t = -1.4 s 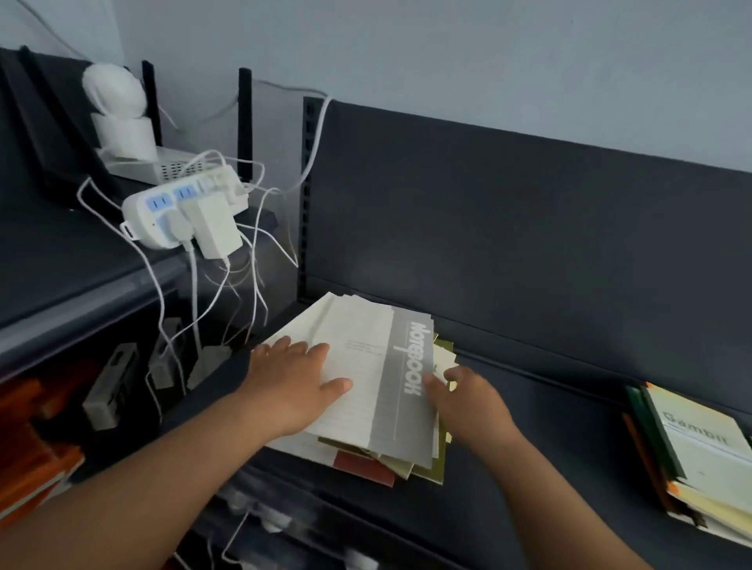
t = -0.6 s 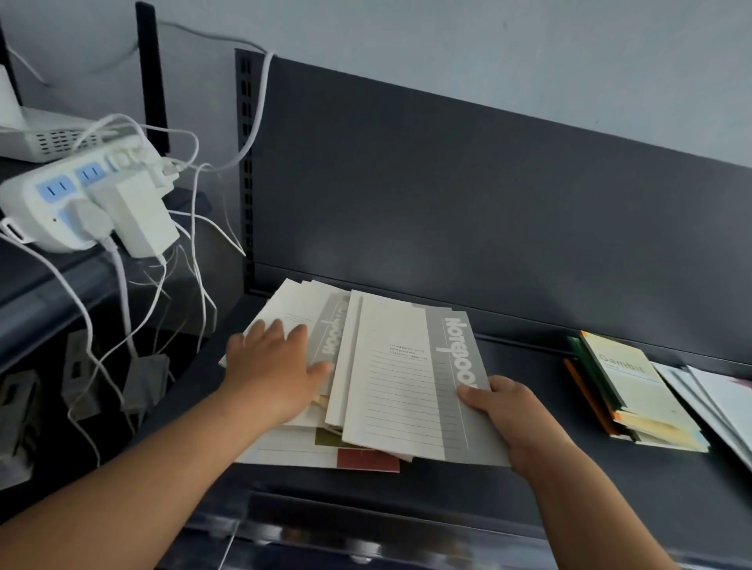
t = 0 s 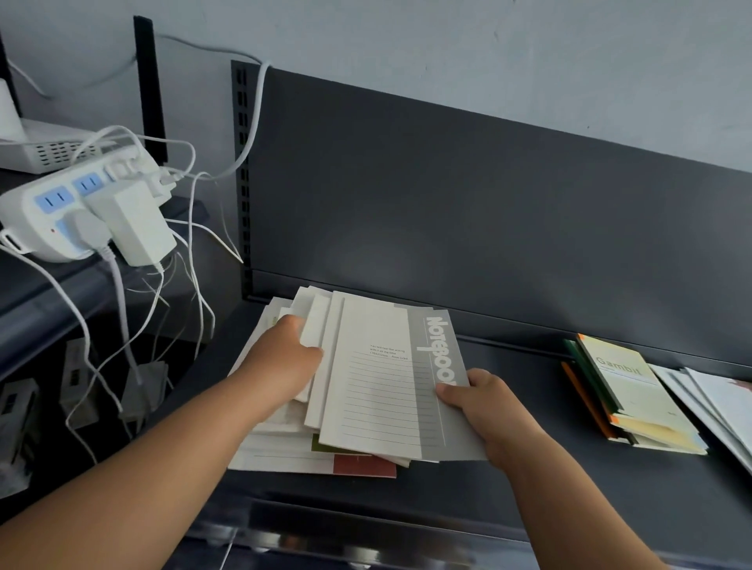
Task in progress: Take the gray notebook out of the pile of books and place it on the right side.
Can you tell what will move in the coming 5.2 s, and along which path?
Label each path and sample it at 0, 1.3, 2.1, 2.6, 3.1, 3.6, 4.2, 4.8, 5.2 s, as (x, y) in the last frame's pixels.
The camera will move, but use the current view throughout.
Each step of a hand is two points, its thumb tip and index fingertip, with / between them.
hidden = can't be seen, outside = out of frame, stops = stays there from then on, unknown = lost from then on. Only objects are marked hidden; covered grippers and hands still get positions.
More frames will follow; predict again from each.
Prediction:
large gray-striped notebook: (397, 378) (652, 411) outside outside outside outside outside hidden hidden
large gray-striped notebook: (325, 358) (544, 314) outside outside outside (699, 359) outside outside outside
small gray-striped notebook: (308, 323) (539, 355) outside outside outside (726, 346) (737, 357) outside outside
left hand: (315, 346)/(305, 324) (584, 401)/(602, 386) outside outside outside outside outside outside outside
right hand: (433, 384)/(440, 382) (707, 464)/(710, 446) outside outside outside outside outside outside outside

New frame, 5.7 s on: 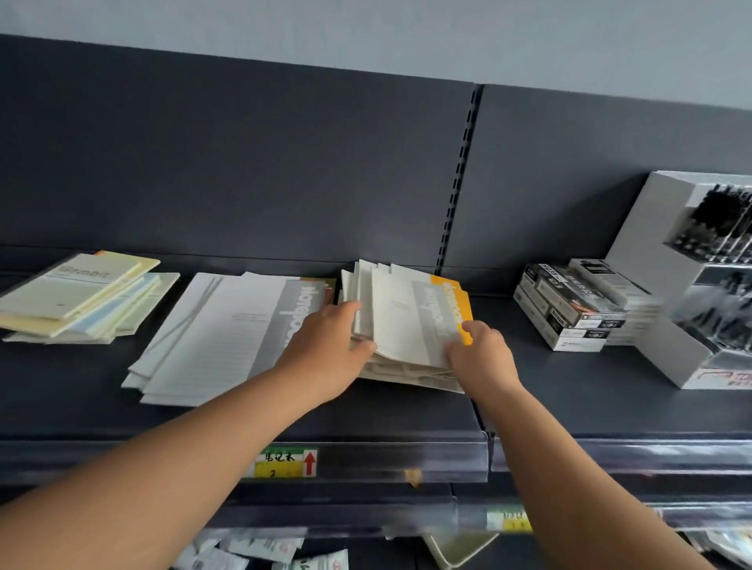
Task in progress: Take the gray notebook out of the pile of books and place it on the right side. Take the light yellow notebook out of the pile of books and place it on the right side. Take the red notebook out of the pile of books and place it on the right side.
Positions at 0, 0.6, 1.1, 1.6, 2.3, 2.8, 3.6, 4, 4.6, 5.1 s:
small gray-striped notebook: (414, 317) (408, 302) stops
cream Gambit notebook with dark spine: outside outside outside outside outside outside outside outside (73, 284) (73, 286)
light yellow notebook with orange spine: outside outside outside outside outside outside outside outside (47, 272) (39, 275)
left hand: (376, 334)/(363, 299) (248, 334)/(229, 281) outside outside outside outside outside outside outside/(14, 254) outside
right hand: (452, 345)/(461, 324) (333, 311)/(351, 287) outside outside outside outside outside outside (69, 291)/(111, 269) outside

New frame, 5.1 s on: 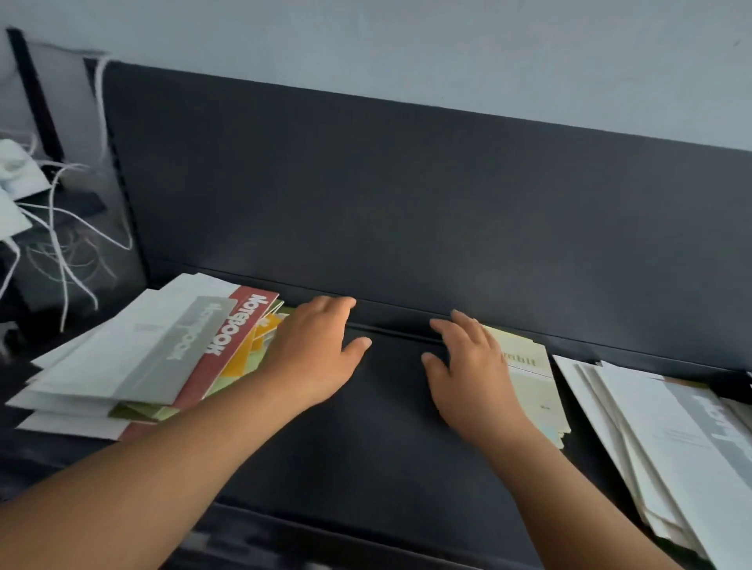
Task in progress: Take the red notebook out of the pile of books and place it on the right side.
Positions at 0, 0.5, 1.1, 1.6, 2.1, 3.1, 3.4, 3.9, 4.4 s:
small gray-striped notebook: (141, 347) (141, 347) (167, 348) (178, 362) (215, 347) outside outside outside outside
large red-striped notebook: (223, 335) (223, 335) (225, 296) (208, 297) (245, 278) outside outside outside outside
left hand: (370, 329)/(353, 289) (164, 327)/(146, 303) (155, 330)/(150, 309) (141, 330)/(120, 313) (185, 311)/(204, 302) (707, 536)/outside outside outside outside
right hand: (426, 350)/(432, 314) (242, 360)/(258, 335) (205, 351)/(235, 342) (219, 360)/(251, 335) (263, 357)/(280, 333) outside outside outside outside

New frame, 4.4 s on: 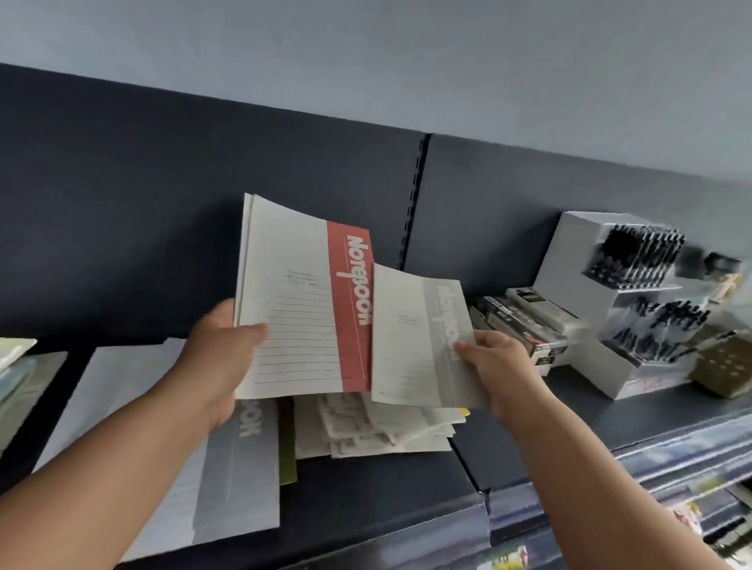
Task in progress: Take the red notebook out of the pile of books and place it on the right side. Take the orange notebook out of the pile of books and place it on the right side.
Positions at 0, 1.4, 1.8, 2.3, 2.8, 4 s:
small gray-striped notebook: (423, 338) (312, 372) stops
large red-striped notebook: (305, 300) (200, 400) (160, 451) (153, 429) stops
left hand: (269, 322)/(274, 296) (64, 416)/(91, 410) (28, 440)/outside outside unknown
right hand: (454, 343)/(452, 339) (259, 387)/(256, 372) (173, 428)/(211, 370) outside unknown

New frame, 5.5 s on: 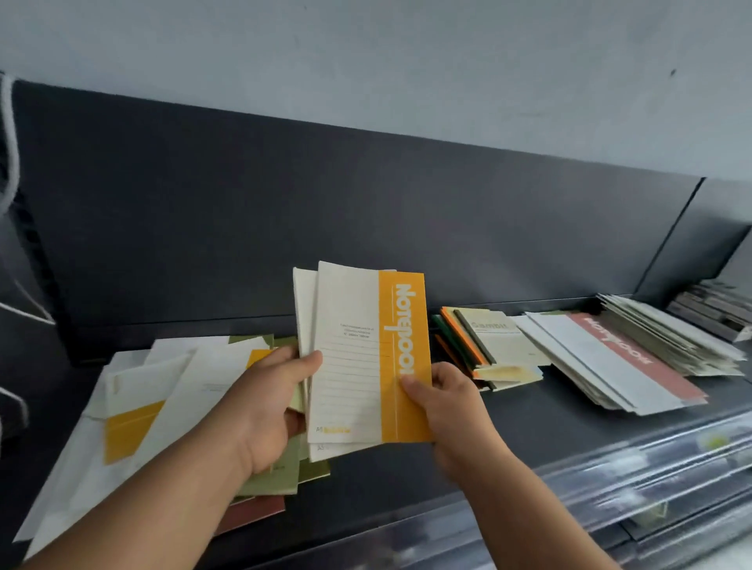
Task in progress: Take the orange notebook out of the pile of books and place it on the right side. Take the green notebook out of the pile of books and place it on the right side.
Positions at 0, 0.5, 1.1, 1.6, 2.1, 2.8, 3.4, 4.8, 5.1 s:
orange-striped notebook: (371, 355) (612, 383) outside outside (732, 326) (709, 331) outside hidden hidden
green Gambit notebook: (296, 397) (545, 414) outside (739, 319) (684, 301) (714, 322) (742, 380) (521, 335) (500, 332)
left hand: (323, 354)/(336, 347) (562, 372)/(568, 365) outside (712, 309)/(726, 312) (661, 294)/(674, 293) (706, 318)/(713, 314) (735, 382)/(738, 372) (520, 332)/(489, 321) (477, 326)/(446, 307)
right hand: (402, 373)/(405, 372) (657, 404)/(656, 401) outside outside outside (712, 338)/(694, 321) (751, 371)/(737, 380) (531, 332)/(518, 321) (501, 325)/(488, 305)

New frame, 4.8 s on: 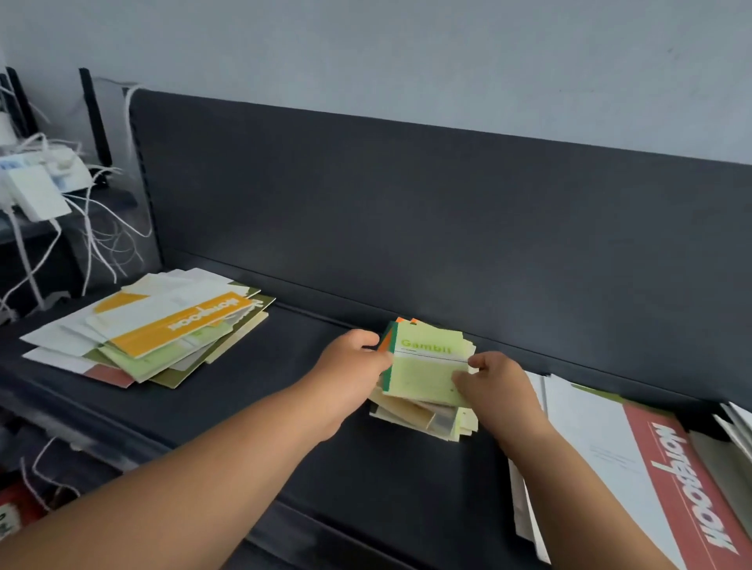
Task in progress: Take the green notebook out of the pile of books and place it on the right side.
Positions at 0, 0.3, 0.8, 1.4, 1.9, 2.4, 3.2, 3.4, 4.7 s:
green Gambit notebook: (428, 364) (392, 344) stops
orange-striped notebook: (170, 317) (170, 317) (170, 317) (189, 321) (221, 330) (215, 339) (220, 331) (224, 327) (638, 482)
orange-striped notebook: (127, 297) (127, 297) (127, 297) (127, 297) (141, 297) (153, 365) (171, 361) (170, 342) outside
large olive-green-striped notebook: hidden hidden (172, 276) (172, 276) (172, 276) (172, 276) (167, 351) (167, 341) (453, 387)
left hand: (388, 345)/(379, 327) (342, 319)/(336, 294) (160, 292)/(165, 270) (152, 311)/(173, 294) (150, 296)/(170, 293) (147, 301)/(172, 294) (139, 303)/(159, 272) (142, 305)/(157, 303) (414, 389)/(442, 366)
right hand: (458, 372)/(466, 358) (385, 335)/(398, 313) (200, 315)/(225, 301) (196, 330)/(239, 317) (223, 339)/(264, 320) (215, 341)/(259, 328) (210, 350)/(265, 333) (216, 340)/(271, 330) outside/(719, 559)

